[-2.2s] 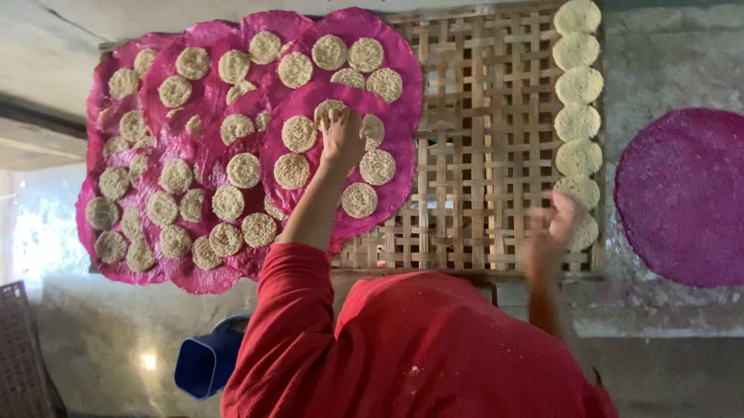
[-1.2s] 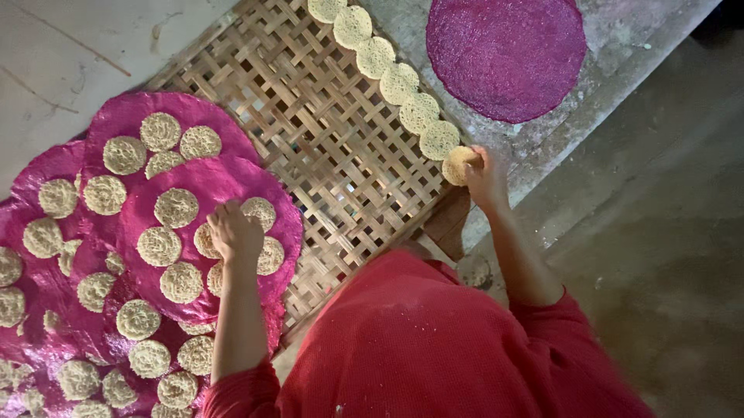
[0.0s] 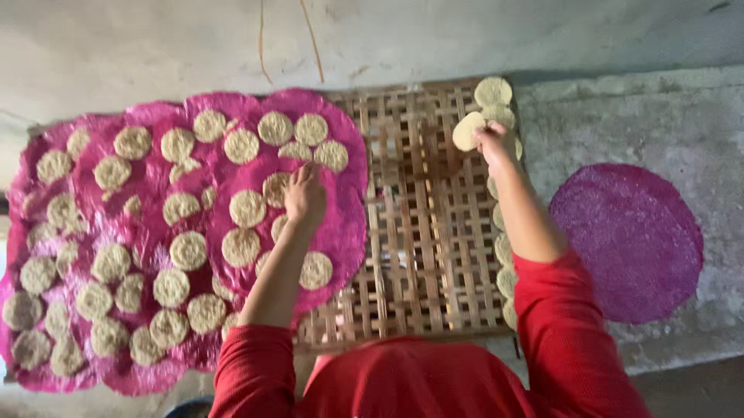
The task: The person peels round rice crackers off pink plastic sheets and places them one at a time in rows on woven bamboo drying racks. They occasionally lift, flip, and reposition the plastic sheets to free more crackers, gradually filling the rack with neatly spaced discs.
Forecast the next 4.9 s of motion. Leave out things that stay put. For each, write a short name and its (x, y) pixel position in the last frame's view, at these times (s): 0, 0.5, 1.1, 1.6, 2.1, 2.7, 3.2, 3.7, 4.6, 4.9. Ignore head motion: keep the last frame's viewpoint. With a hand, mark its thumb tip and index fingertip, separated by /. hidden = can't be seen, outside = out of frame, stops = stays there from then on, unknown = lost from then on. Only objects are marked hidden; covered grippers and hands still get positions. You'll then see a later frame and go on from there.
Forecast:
pink plastic sheet: (291, 232) (286, 235) (316, 191) (316, 196) (316, 196) (316, 196) (332, 207) (335, 205) (308, 197) (320, 201)
round rice cracker: (470, 131) (452, 99) stops
round rice cracker: (278, 189) (278, 189) (278, 189) (316, 152) (430, 138) (459, 130) stops
round rice cracker: (246, 208) (246, 208) (246, 208) (246, 208) (285, 168) (356, 171) (413, 173) (457, 156) stops
round rice cracker: (241, 246) (241, 246) (241, 246) (241, 246) (241, 246) (241, 246) (241, 246) (241, 246) (452, 190) (464, 187)
left hand: (323, 182)/(320, 158) (299, 172)/(295, 160) (311, 151)/(299, 123) (308, 145)/(298, 144) (302, 168)/(284, 154) (298, 159)/(293, 157) (312, 192)/(300, 182) (265, 191)/(257, 190) (238, 212)/(225, 207) (305, 200)/(288, 187)
right hand: (467, 119)/(470, 118) (458, 87)/(465, 73) (432, 186)/(438, 175) (370, 181)/(367, 176) (427, 132)/(431, 122) (403, 137)/(400, 132) (412, 166)/(412, 160) (464, 150)/(471, 131) (455, 193)/(458, 183) (470, 187)/(479, 169)

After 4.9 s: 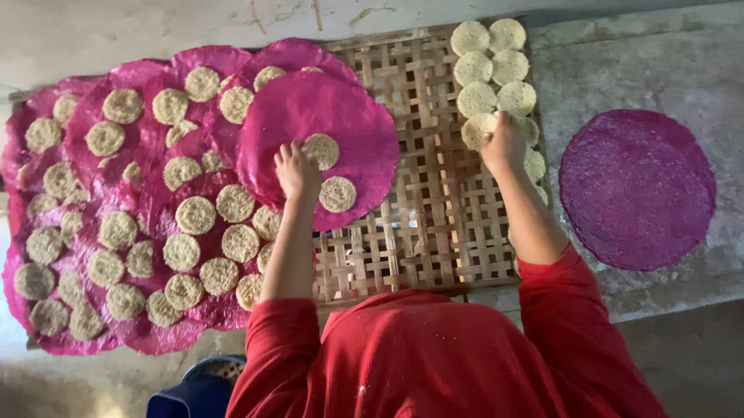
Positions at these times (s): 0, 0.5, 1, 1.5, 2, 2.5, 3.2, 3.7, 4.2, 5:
pink plastic sheet: (317, 149) (317, 149) (317, 149) (317, 149) (317, 149) (317, 149) (376, 183) (372, 183) (465, 209) (651, 202)
round rice cracker: (320, 151) (329, 146) (445, 174) (485, 169) stops
round rice cracker: (337, 194) (337, 194) (337, 194) (348, 203) (446, 225) (486, 205) stops
round rice cracker: (308, 182) (308, 182) (308, 182) (308, 182) (308, 182) (313, 189) (403, 235) (486, 245) (488, 240) (490, 232)
left hand: (313, 153)/(295, 139) (328, 144)/(315, 134) (332, 198)/(324, 176) (343, 202)/(337, 191) (357, 212)/(351, 196) (314, 177)/(297, 174) (334, 223)/(313, 200) (328, 206)/(291, 175) (482, 287)/(488, 239) (458, 247)/(455, 215)
right hand: (487, 130)/(496, 109) (358, 162)/(352, 160) (442, 167)/(447, 158) (486, 170)/(510, 150) (455, 216)/(447, 212) (485, 204)/(501, 181) (407, 233)/(410, 222) (488, 247)/(503, 230) (525, 222)/(527, 216) (727, 231)/outside

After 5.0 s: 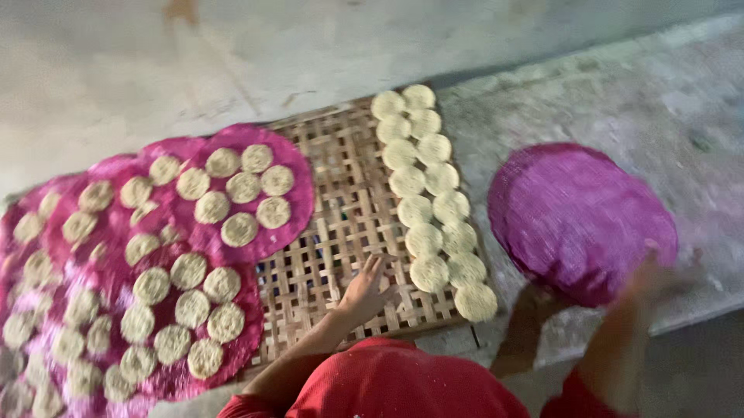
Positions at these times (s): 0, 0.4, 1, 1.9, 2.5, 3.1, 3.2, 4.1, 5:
pink plastic sheet: (244, 189) (244, 189) (244, 189) (244, 189) (238, 183) (269, 250) (275, 249) (271, 265) (293, 271)
round rice cracker: (277, 180) (277, 180) (277, 180) (277, 180) (277, 180) (277, 180) (277, 180) (324, 268) (435, 316)
left hand: (396, 289)/(389, 259) (392, 299)/(390, 273) (373, 317)/(375, 294) (330, 307)/(337, 288) (261, 249)/(261, 229) (305, 264)/(309, 248) (310, 239)/(312, 219) (327, 276)/(329, 273) (329, 251)/(326, 225)
right hand: (654, 244)/(697, 245) (588, 283)/(588, 277) (526, 297)/(528, 289) (358, 394)/(333, 381) (257, 255)/(252, 242) (368, 321)/(366, 312) (364, 325)/(362, 316) (346, 302)/(341, 296) (435, 318)/(452, 303)

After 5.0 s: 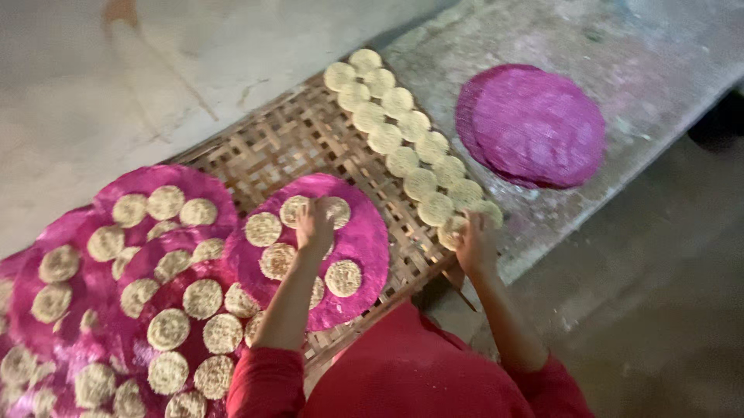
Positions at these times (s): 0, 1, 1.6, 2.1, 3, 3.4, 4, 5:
pink plastic sheet: (308, 250) (337, 236) (308, 203) (299, 205) (310, 205) (309, 197) (291, 202) (284, 198)
round rice cracker: (453, 232) (442, 218) stops
round rice cracker: (335, 212) (360, 211) (333, 124) (309, 83) stops
round rice cracker: (294, 211) (294, 211) (294, 211) (287, 174) (326, 108) (326, 99) stops
round rice cracker: (263, 229) (263, 229) (263, 229) (263, 229) (263, 229) (263, 229) (340, 140) (338, 120)
round rice cracker: (327, 245) (327, 245) (327, 245) (327, 245) (327, 245) (327, 245) (327, 245) (293, 212)
left hand: (336, 217)/(324, 195) (270, 205)/(258, 196) (224, 190)/(219, 189) (275, 169)/(256, 154) (252, 192)/(221, 187) (247, 179)/(243, 175) (219, 207)/(206, 200) (301, 216)/(295, 210)
right hand: (456, 232)/(465, 213) (361, 227)/(352, 207) (336, 106)/(336, 108) (309, 72)/(303, 58) (321, 103)/(316, 92) (288, 130)/(287, 113) (327, 123)/(327, 118) (307, 179)/(303, 179)

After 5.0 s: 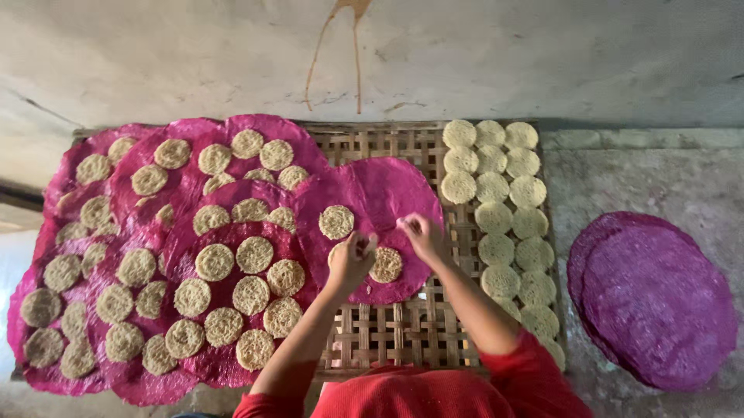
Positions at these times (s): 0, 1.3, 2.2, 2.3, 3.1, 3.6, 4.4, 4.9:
pink plastic sheet: (367, 229) (369, 230) (370, 228) (370, 228) (372, 241) (377, 242) (360, 246) (399, 255)
round rice cracker: (366, 245) (462, 220) stops
round rice cracker: (385, 265) (406, 293) (462, 245) (467, 250) stops
round rice cracker: (338, 257) (338, 257) (338, 257) (353, 261) (447, 287) (464, 281) stops
round rice cracker: (336, 222) (336, 222) (336, 222) (336, 222) (336, 222) (336, 222) (451, 318) (465, 320)
left hand: (372, 255)/(370, 245) (413, 300)/(407, 294) (347, 261)/(330, 248) (347, 263)/(333, 251) (324, 272)/(299, 254) (316, 246)/(318, 241) (299, 262)/(309, 237) (390, 262)/(393, 256)
right hand: (397, 224)/(394, 220) (415, 251)/(410, 236) (469, 241)/(476, 226) (431, 250)/(434, 238) (455, 287)/(454, 279) (447, 272)/(462, 253) (464, 321)/(466, 315) (467, 322)/(486, 293)

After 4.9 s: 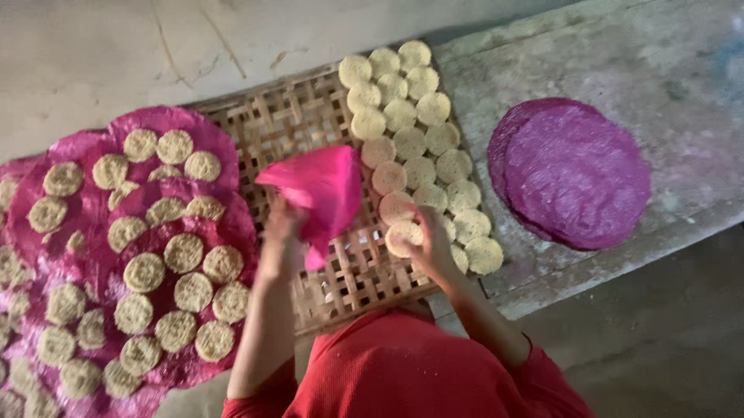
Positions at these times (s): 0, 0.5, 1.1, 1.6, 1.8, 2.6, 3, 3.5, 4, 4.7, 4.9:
pink plastic sheet: (316, 195) (555, 159) (567, 168) stops
dark pink plastic sheet: (184, 296) (184, 296) (184, 296) (184, 296) (184, 296) (184, 296) (184, 296) (182, 283) (156, 260) (197, 221) (201, 222)
round rice cracker: (222, 265) (222, 265) (226, 245) (291, 275) (370, 270) (427, 263) (427, 263) hidden hidden hidden hidden
round rice cracker: (231, 302) (231, 302) (231, 302) (231, 302) (231, 302) (242, 302) (317, 229) (319, 75) (313, 69) stops
round rice cracker: (144, 273) (144, 273) (144, 273) (144, 273) (144, 273) (144, 273) (144, 273) (144, 273) (132, 233) (179, 173) (179, 173)
round rice cracker: (184, 252) (184, 252) (184, 252) (184, 252) (184, 252) (184, 252) (184, 252) (184, 252) (156, 212) (238, 162) (257, 163)
round rice cracker: (133, 315) (133, 315) (133, 315) (133, 315) (133, 315) (133, 315) (133, 315) (133, 315) (126, 277) (180, 210) (180, 210)
round rice cracker: (176, 330) (176, 330) (176, 330) (176, 330) (176, 330) (176, 330) (176, 330) (176, 330) (147, 290) (163, 222) (163, 222)
round rice cracker: (141, 354) (141, 354) (141, 354) (141, 354) (141, 354) (141, 354) (141, 354) (141, 354) (136, 316) (178, 250) (178, 250)
round rice cracker: (215, 341) (215, 341) (215, 341) (215, 341) (215, 341) (215, 341) (215, 341) (215, 341) (215, 293) (241, 246) (241, 246)
left hand: (292, 197)/(302, 194) (380, 238)/(381, 220) (218, 248)/(201, 235) (279, 277)/(276, 269) (265, 295)/(269, 272) (248, 301)/(240, 298) (263, 243)/(248, 235) (231, 225)/(209, 221) (186, 199)/(183, 202) (224, 161)/(217, 152) (258, 160)/(250, 157)
right hand: (399, 237)/(407, 204) (615, 154)/(626, 154) (537, 193)/(557, 177) (302, 269)/(298, 265) (371, 269)/(373, 258) (345, 290)/(343, 274) (322, 221)/(320, 217) (317, 66)/(317, 49) (314, 100)/(316, 87) (264, 173)/(266, 169) (253, 153)/(251, 155)

